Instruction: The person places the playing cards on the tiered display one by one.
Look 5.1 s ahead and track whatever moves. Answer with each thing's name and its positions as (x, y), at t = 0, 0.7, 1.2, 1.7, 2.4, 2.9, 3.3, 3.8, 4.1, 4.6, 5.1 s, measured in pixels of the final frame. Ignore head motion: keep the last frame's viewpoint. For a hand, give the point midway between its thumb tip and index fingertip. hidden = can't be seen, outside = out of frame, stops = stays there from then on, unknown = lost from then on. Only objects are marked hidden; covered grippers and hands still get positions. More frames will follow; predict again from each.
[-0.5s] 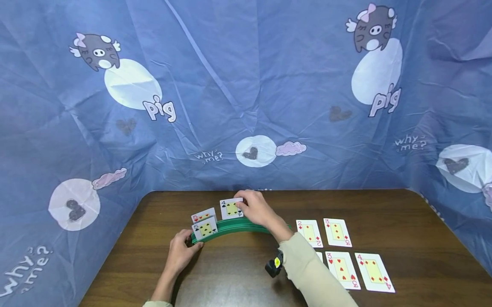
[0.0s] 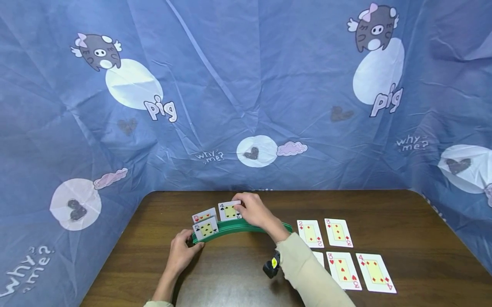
right hand: (230, 202) (232, 204) (247, 200) (273, 209) (302, 218) (324, 226) (340, 234) (354, 249) (356, 258) (359, 266) (357, 268)

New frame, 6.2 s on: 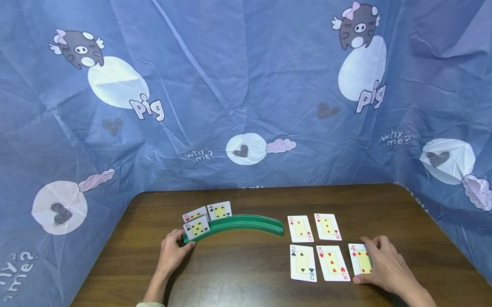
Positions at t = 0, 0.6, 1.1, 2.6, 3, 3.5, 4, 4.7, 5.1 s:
four of diamonds playing card: (365, 262) (366, 260) (371, 259) (322, 221) (297, 210) (271, 204) (249, 204) (229, 212) (223, 217)
right hand: (348, 253) (349, 252) (363, 244) (319, 212) (296, 203) (271, 197) (249, 195) (230, 203) (224, 207)

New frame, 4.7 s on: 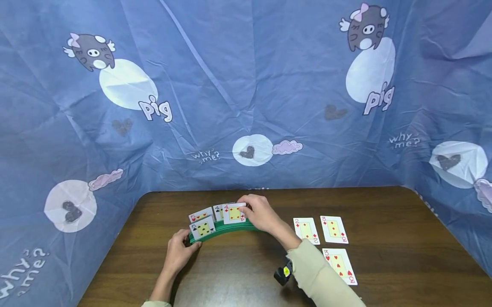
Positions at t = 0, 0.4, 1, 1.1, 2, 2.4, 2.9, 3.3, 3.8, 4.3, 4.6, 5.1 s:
four of diamonds playing card: (234, 213) (229, 217) (227, 220) stops
right hand: (235, 204) (230, 207) (228, 211) (228, 212) (232, 208) (240, 207) (269, 208) (295, 209) (316, 211) (326, 220) (326, 224) (323, 228)

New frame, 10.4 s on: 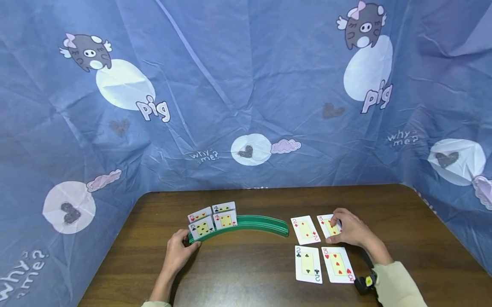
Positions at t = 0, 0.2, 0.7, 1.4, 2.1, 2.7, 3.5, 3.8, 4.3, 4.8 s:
right hand: (323, 231) (324, 230) (323, 229) (324, 229) (321, 224) (321, 225) (320, 222) (322, 219) (324, 220) (333, 213)

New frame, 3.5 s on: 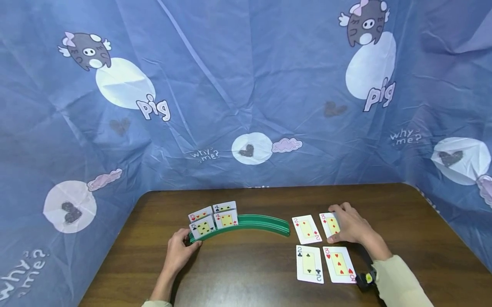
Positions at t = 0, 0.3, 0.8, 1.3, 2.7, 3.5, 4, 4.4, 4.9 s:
three of diamonds playing card: (332, 225) (333, 223) (336, 224) (339, 225) (285, 199) (256, 202) (250, 204) stops
right hand: (322, 221) (324, 219) (326, 220) (335, 213) (284, 191) (255, 193) (250, 196) (248, 196) (248, 200)

